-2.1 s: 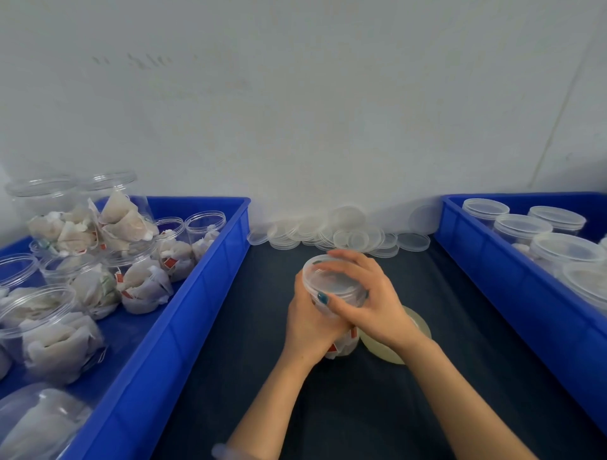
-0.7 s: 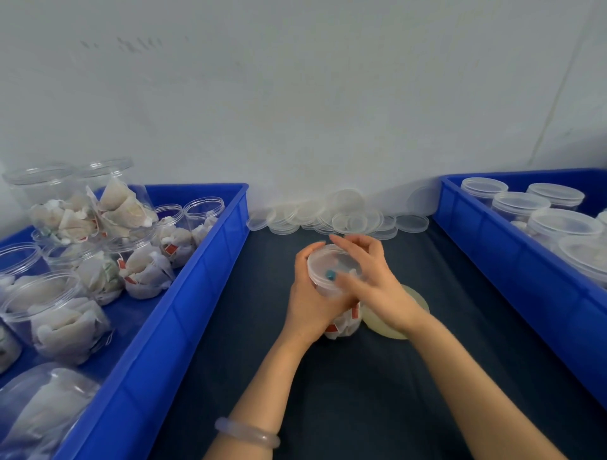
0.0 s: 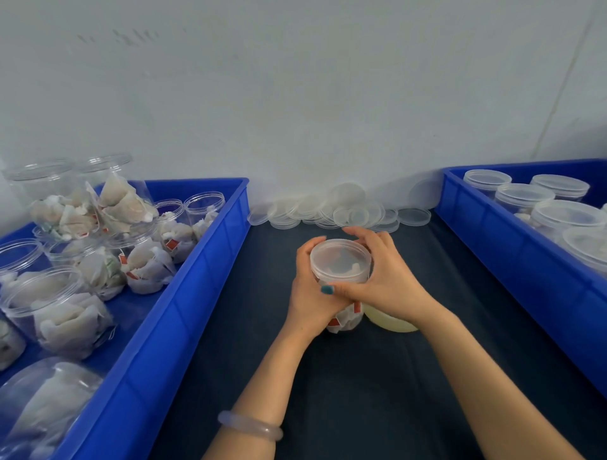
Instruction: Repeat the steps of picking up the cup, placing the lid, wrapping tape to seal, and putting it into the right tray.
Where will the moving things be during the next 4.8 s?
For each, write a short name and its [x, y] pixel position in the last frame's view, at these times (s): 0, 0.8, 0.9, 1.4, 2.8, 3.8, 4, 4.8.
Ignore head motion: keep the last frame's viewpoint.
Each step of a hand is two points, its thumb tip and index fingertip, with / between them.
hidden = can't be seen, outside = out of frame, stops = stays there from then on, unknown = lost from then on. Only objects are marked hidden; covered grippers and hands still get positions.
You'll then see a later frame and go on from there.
roll of clear yellowish tape: [394, 309] [394, 309] [394, 309] [396, 305] [380, 244] [390, 251] [417, 236] [417, 250]
left hand: [368, 291]/[330, 240] [369, 291]/[331, 241] [369, 293]/[332, 242] [370, 287]/[326, 238] [348, 257]/[343, 248] [355, 260]/[347, 264] [343, 268]/[337, 274] [304, 269]/[301, 272]
right hand: [328, 288]/[343, 227] [332, 282]/[345, 222] [334, 284]/[343, 224] [373, 318]/[374, 279] [371, 277]/[365, 260] [386, 265]/[395, 261] [408, 258]/[417, 260] [392, 258]/[415, 270]

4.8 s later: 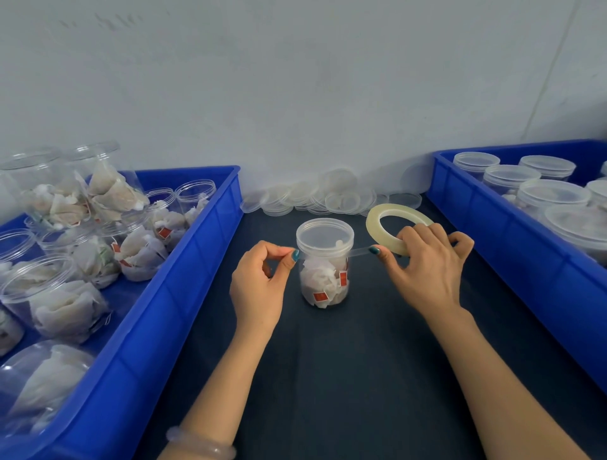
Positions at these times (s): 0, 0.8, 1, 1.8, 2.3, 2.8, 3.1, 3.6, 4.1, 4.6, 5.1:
clear plastic jar of tea bags: [324, 272] [324, 272] [331, 276] [333, 286] [330, 282] [333, 291] [331, 289] [322, 285] [334, 294] [329, 287] [333, 294]
translucent round plastic lid: [324, 234] [324, 234] [331, 238] [334, 248] [332, 243] [334, 253] [334, 251] [324, 249] [337, 256] [332, 249] [350, 246]
roll of clear yellowish tape: [401, 230] [395, 231] [395, 230] [381, 231] [381, 237] [384, 229] [374, 236] [385, 236] [373, 236] stops
left hand: [293, 252]/[290, 254] [285, 222]/[303, 223] [344, 249]/[313, 214] [346, 284]/[331, 221] [344, 278]/[307, 205] [330, 291]/[324, 236] [351, 292]/[331, 234] [324, 285]/[319, 234] [335, 297]/[333, 244] [332, 284]/[324, 233] [374, 257]/[336, 237]
right hand: [378, 239]/[402, 251] [376, 236]/[395, 248] [378, 235]/[395, 248] [375, 249]/[381, 252] [382, 250]/[386, 255] [374, 251]/[388, 255] [366, 254]/[377, 258] [378, 249]/[396, 254] [372, 250]/[385, 257] [370, 248]/[377, 253] [380, 253]/[376, 251]

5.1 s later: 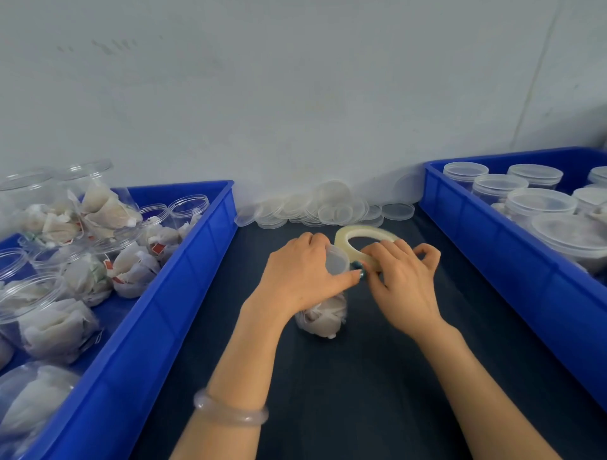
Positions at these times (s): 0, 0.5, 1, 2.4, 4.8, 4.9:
clear plastic jar of tea bags: [322, 308] [335, 330] [339, 328] hidden hidden hidden
translucent round plastic lid: [334, 260] [353, 280] [356, 271] hidden hidden hidden
roll of clear yellowish tape: [368, 247] [399, 226] [378, 277] [371, 286] stops
left hand: [363, 269]/[327, 249] [368, 288]/[349, 266] [368, 263]/[352, 266] unknown
right hand: [370, 265]/[367, 263] [389, 226]/[386, 237] [368, 296]/[360, 294] unknown

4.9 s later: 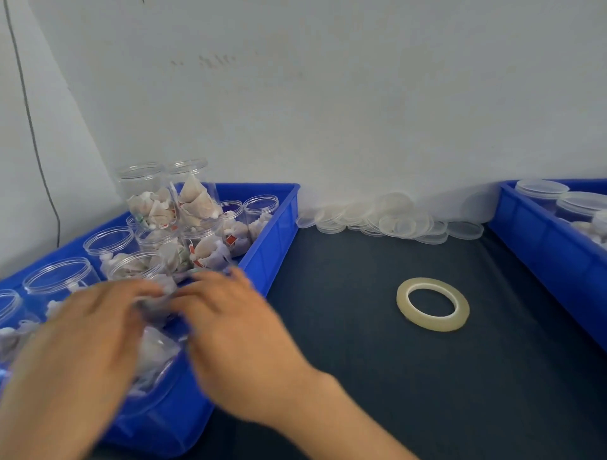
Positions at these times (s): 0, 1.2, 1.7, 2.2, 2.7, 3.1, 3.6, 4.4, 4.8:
clear plastic jar of tea bags: [147, 359] hidden [144, 281] [340, 264] [390, 313] [390, 292] [394, 293] [393, 292] [396, 297]
translucent round plastic lid: hidden hidden hidden hidden hidden hidden [415, 225] [416, 269] [439, 233]

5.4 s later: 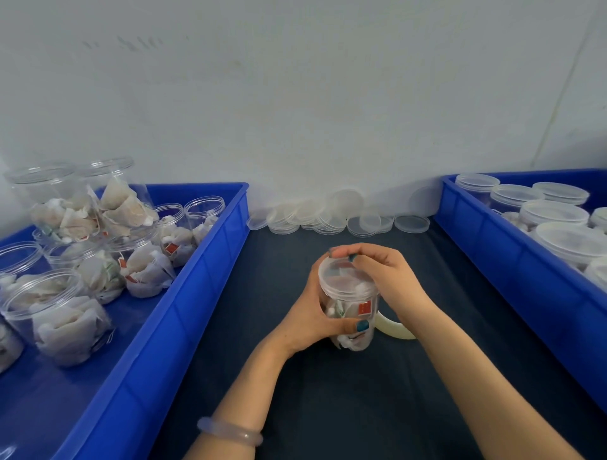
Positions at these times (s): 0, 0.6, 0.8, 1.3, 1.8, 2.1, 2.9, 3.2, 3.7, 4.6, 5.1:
roll of clear yellowish tape: [397, 314] [397, 314] [397, 314] [397, 314] [397, 314] [397, 314] [402, 298] [405, 260] [383, 262] [390, 257] [384, 256]
clear plastic jar of tea bags: [350, 310] [353, 312] [349, 314] [355, 328] [340, 331] [346, 339] [340, 304] stops
translucent round plastic lid: [347, 275] [355, 278] [351, 279] [343, 267] [328, 280] [333, 289] [341, 272] stops
left hand: [367, 322]/[340, 255] [375, 300]/[345, 258] [371, 295]/[343, 260] [326, 267]/[348, 245] [345, 286]/[340, 250] [348, 295]/[349, 258] [343, 273]/[341, 246] [344, 271]/[342, 244] [346, 273]/[342, 256] [348, 264]/[338, 254] [340, 269]/[337, 271]
right hand: [357, 262]/[334, 254] [341, 336]/[342, 271] [332, 330]/[342, 273] [355, 313]/[324, 306] [331, 344]/[326, 302] [341, 351]/[327, 316] [397, 300]/[402, 308] [407, 264]/[397, 266] [373, 289]/[368, 275] [375, 283]/[373, 269] [373, 283]/[377, 271]

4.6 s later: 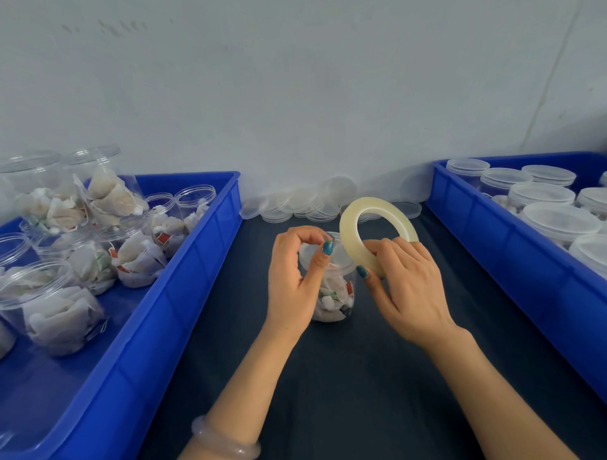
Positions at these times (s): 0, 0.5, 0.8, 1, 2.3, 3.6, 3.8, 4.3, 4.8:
roll of clear yellowish tape: [378, 237] [373, 236] [402, 234] [413, 236] [387, 243] [386, 247] [379, 252] [384, 259] [382, 259]
clear plastic jar of tea bags: [330, 286] [330, 286] [330, 286] [330, 286] [329, 283] [323, 305] [330, 310] [326, 299] [332, 294]
left hand: [338, 246]/[328, 236] [330, 251]/[328, 254] [330, 272]/[323, 277] [312, 281]/[303, 283] [371, 274]/[298, 230] [323, 268]/[338, 257] [324, 270]/[344, 260] [316, 247]/[330, 232] [354, 281]/[319, 236]
right hand: [366, 265]/[364, 251] [363, 265]/[367, 253] [388, 248]/[410, 253] [395, 247]/[419, 257] [373, 250]/[389, 261] [382, 251]/[398, 269] [378, 256]/[391, 271] [368, 262]/[385, 272] [366, 263]/[388, 270]

